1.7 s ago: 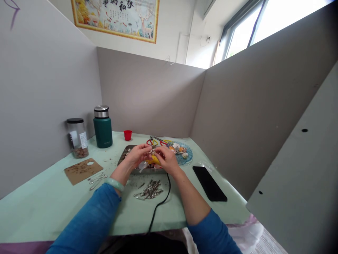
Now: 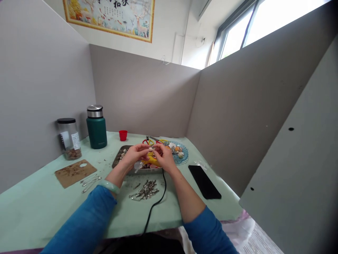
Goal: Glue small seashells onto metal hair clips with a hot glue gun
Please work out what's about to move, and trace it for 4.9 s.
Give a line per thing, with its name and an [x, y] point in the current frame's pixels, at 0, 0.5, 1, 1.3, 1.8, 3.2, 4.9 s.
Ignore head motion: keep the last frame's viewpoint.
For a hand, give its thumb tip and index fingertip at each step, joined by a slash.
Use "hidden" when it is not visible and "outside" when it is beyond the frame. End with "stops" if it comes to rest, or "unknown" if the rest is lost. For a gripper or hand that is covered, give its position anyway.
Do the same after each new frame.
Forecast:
shell-decorated hair clip: [151, 149] [175, 149] [172, 149] [173, 150] [176, 149] [170, 150] hidden
left hand: [151, 150]/[151, 147] [150, 147]/[148, 149] [150, 148]/[147, 150] [150, 148]/[147, 150] [148, 147]/[146, 148] [148, 148]/[146, 149] [134, 161]/[138, 158]
right hand: [155, 151]/[154, 146] [175, 151]/[175, 149] [173, 152]/[171, 150] [174, 153]/[172, 152] [178, 149]/[176, 148] [171, 152]/[170, 151] [172, 151]/[170, 151]

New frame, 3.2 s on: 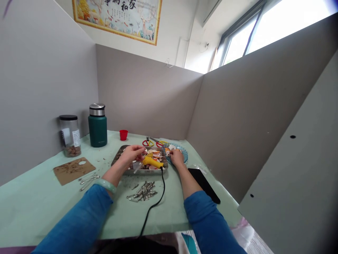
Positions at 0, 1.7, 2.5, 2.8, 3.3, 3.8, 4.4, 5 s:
yellow hot glue gun: [152, 162] [152, 162] [152, 162] [152, 162] [152, 162] [152, 162] [152, 162] [153, 149]
left hand: [148, 149]/[146, 150] [133, 161]/[137, 158] [135, 160]/[139, 159] [121, 158]/[123, 158] [124, 155]/[127, 154] [124, 160]/[128, 159] [126, 157]/[129, 158] [132, 160]/[136, 156]
right hand: [171, 154]/[170, 153] [172, 153]/[170, 153] [171, 154]/[169, 154] [171, 154]/[169, 154] [170, 154]/[168, 153] [169, 154]/[167, 154] [162, 151]/[161, 153] [156, 154]/[154, 148]

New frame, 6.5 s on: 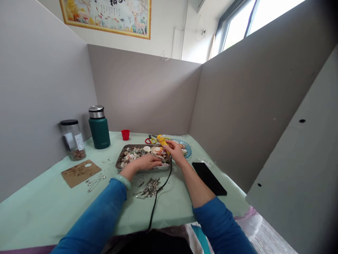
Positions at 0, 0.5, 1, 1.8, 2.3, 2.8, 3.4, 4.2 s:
yellow hot glue gun: [163, 143] [163, 143] [162, 144] [163, 143] [159, 150] [154, 155] stops
small seashell: hidden hidden hidden hidden [140, 143] [151, 146] [152, 148] [153, 148]
left hand: [160, 164]/[160, 167] [147, 162]/[146, 162] [150, 163]/[152, 162] [158, 158]/[158, 157] [141, 145]/[139, 140] [151, 149]/[149, 145] [152, 149]/[152, 147] [152, 148]/[152, 149]
right hand: [164, 146]/[164, 142] [164, 146]/[164, 142] [163, 147]/[163, 143] [164, 146]/[164, 142] [160, 154]/[160, 148] [158, 149]/[157, 147] [153, 150]/[151, 148] [153, 151]/[151, 147]

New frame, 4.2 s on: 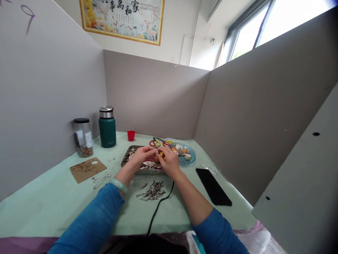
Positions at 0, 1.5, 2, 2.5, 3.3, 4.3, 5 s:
left hand: [157, 151]/[157, 151] [145, 160]/[148, 160] [141, 160]/[142, 161] [141, 161]/[142, 161] unknown

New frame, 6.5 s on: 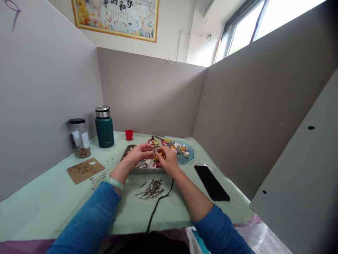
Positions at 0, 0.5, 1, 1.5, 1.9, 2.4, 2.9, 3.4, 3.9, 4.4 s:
small seashell: [155, 151] [156, 151] [150, 148] [147, 147] [148, 147] [150, 147] [152, 148] stops
metal hair clip: hidden hidden hidden [142, 185] [148, 164] [155, 145] [155, 148] [154, 148] [157, 145] [155, 148]
left hand: [154, 153]/[153, 148] [156, 154]/[156, 149] [152, 148]/[150, 148] [146, 146]/[147, 145] [148, 148]/[149, 143] [152, 150]/[151, 147] [154, 150]/[151, 147] [154, 148]/[152, 147] stops
right hand: [157, 153]/[156, 151] [156, 154]/[157, 152] [155, 155]/[155, 152] [146, 184]/[144, 185] [151, 164]/[149, 165] [156, 145]/[156, 145] [156, 150]/[152, 147] [156, 149]/[153, 148] [161, 145]/[160, 143] [157, 148]/[156, 146]

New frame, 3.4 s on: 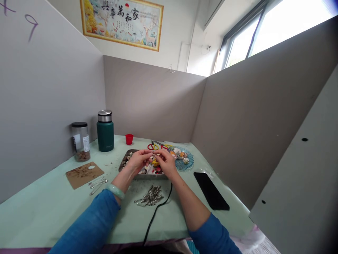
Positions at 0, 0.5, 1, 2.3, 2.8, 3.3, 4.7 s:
right hand: [156, 155]/[154, 154] [161, 151]/[160, 149] [157, 154]/[156, 151] stops

